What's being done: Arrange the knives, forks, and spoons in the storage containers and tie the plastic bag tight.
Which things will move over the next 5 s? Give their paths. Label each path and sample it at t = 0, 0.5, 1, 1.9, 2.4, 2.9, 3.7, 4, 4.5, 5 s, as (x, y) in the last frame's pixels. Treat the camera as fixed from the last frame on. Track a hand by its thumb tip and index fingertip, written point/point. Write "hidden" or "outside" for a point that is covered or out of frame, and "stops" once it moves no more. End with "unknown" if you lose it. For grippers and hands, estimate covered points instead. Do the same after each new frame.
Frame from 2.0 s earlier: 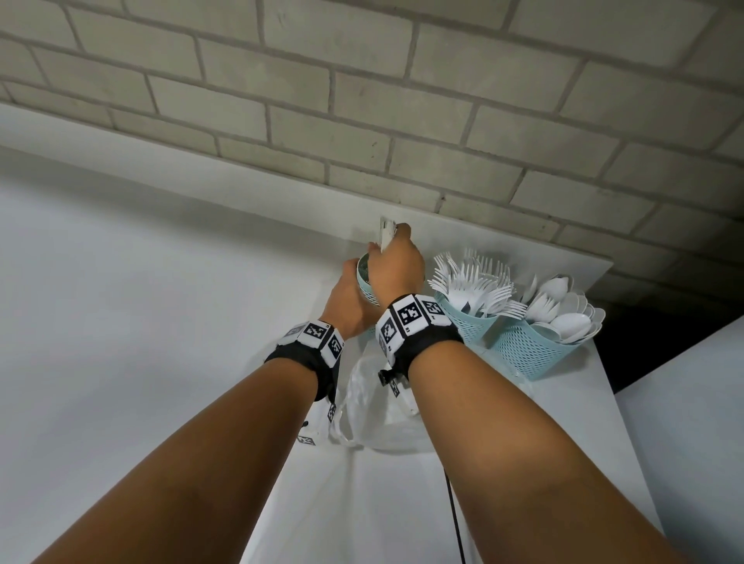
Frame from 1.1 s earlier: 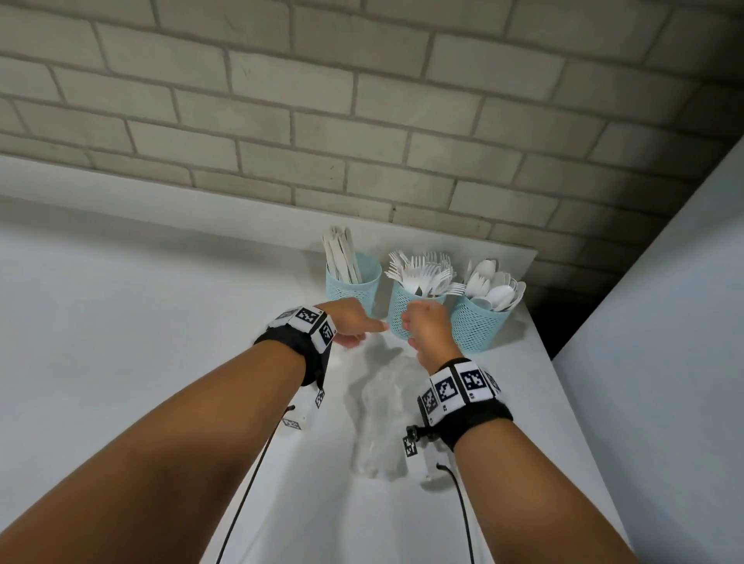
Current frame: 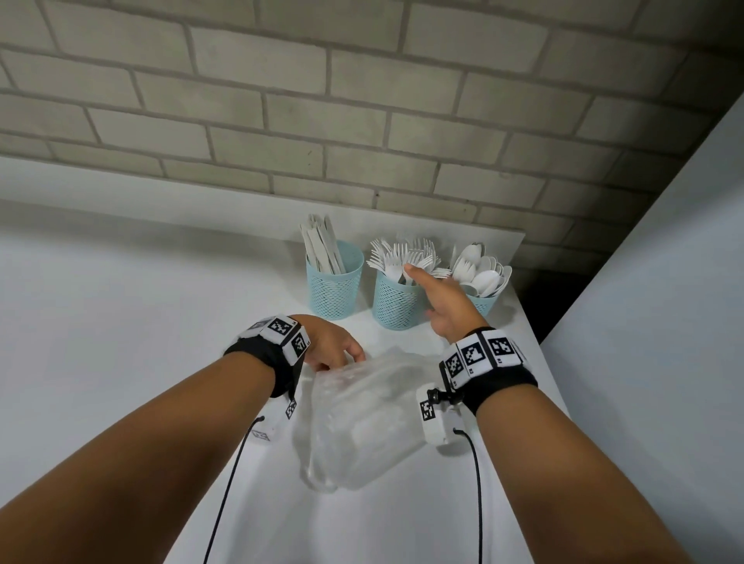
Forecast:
clear plastic bag: (366, 416) (396, 383) (396, 383) (418, 381) (384, 401) (412, 406) stops
bunch of white plastic forks: (403, 261) (398, 254) (388, 251) (408, 257) (402, 253) (395, 250) (384, 259) (402, 254) (392, 252) (394, 258)
left hand: (341, 380)/(364, 373) (399, 321)/(376, 287) (414, 298)/(395, 266) (421, 364)/(401, 315) (379, 390)/(392, 364) (421, 313)/(378, 265) (414, 307)/(382, 265) stops
right hand: (406, 267)/(424, 276) (378, 267)/(447, 226) (368, 269)/(397, 213) (397, 232)/(401, 224) (385, 254)/(425, 210) (380, 260)/(412, 215) (372, 267)/(375, 249) (391, 237)/(395, 220) (367, 258)/(404, 207) (380, 258)/(384, 238)

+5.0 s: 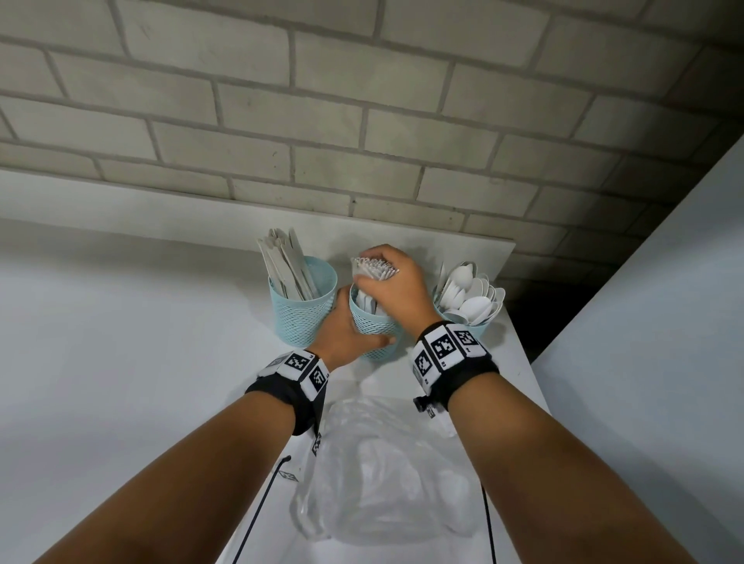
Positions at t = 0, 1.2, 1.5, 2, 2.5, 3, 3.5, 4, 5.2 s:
bunch of white plastic spoons: (470, 295) (470, 295) (470, 295) (465, 296) (460, 288) (452, 284) (467, 292) (447, 288) (454, 298)
left hand: (393, 339)/(360, 288) (386, 335)/(358, 317) (416, 356)/(381, 336) (491, 373)/(442, 316) (481, 351)/(441, 296) (465, 338)/(445, 300) (469, 339)/(435, 289) (468, 340)/(435, 293) (467, 339)/(431, 287)
right hand: (355, 280)/(360, 257) (403, 230)/(414, 202) (440, 260)/(489, 207) (430, 316)/(489, 258) (432, 308)/(446, 268) (424, 296)/(444, 254) (439, 280)/(468, 246) (428, 289)/(432, 269) (451, 258)/(448, 261)

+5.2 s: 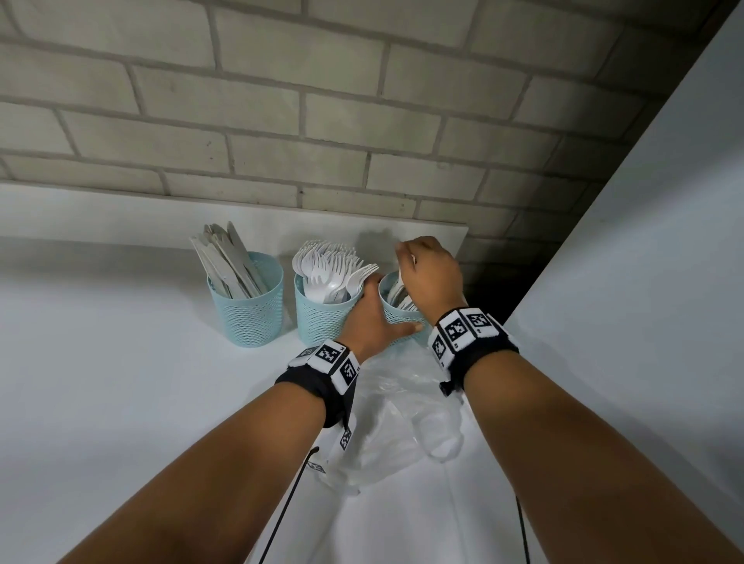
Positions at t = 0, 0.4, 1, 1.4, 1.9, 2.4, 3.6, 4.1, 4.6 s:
clear plastic bag: (398, 419) (398, 419) (398, 419) (357, 437) (281, 437) (291, 429) hidden (312, 443) (302, 441)
left hand: (421, 325)/(384, 275) (421, 325)/(384, 277) (408, 333)/(371, 308) (323, 341)/(300, 359) (294, 330)/(273, 328) (309, 337)/(300, 345) (302, 314)/(328, 352) (314, 317)/(308, 324) (308, 310)/(309, 323)
right hand: (400, 245)/(398, 248) (393, 245)/(401, 253) (471, 263)/(477, 271) (435, 326)/(426, 350) (314, 339)/(294, 344) (333, 333)/(289, 372) (330, 295)/(309, 354) (322, 297)/(289, 347) (311, 297)/(273, 336)

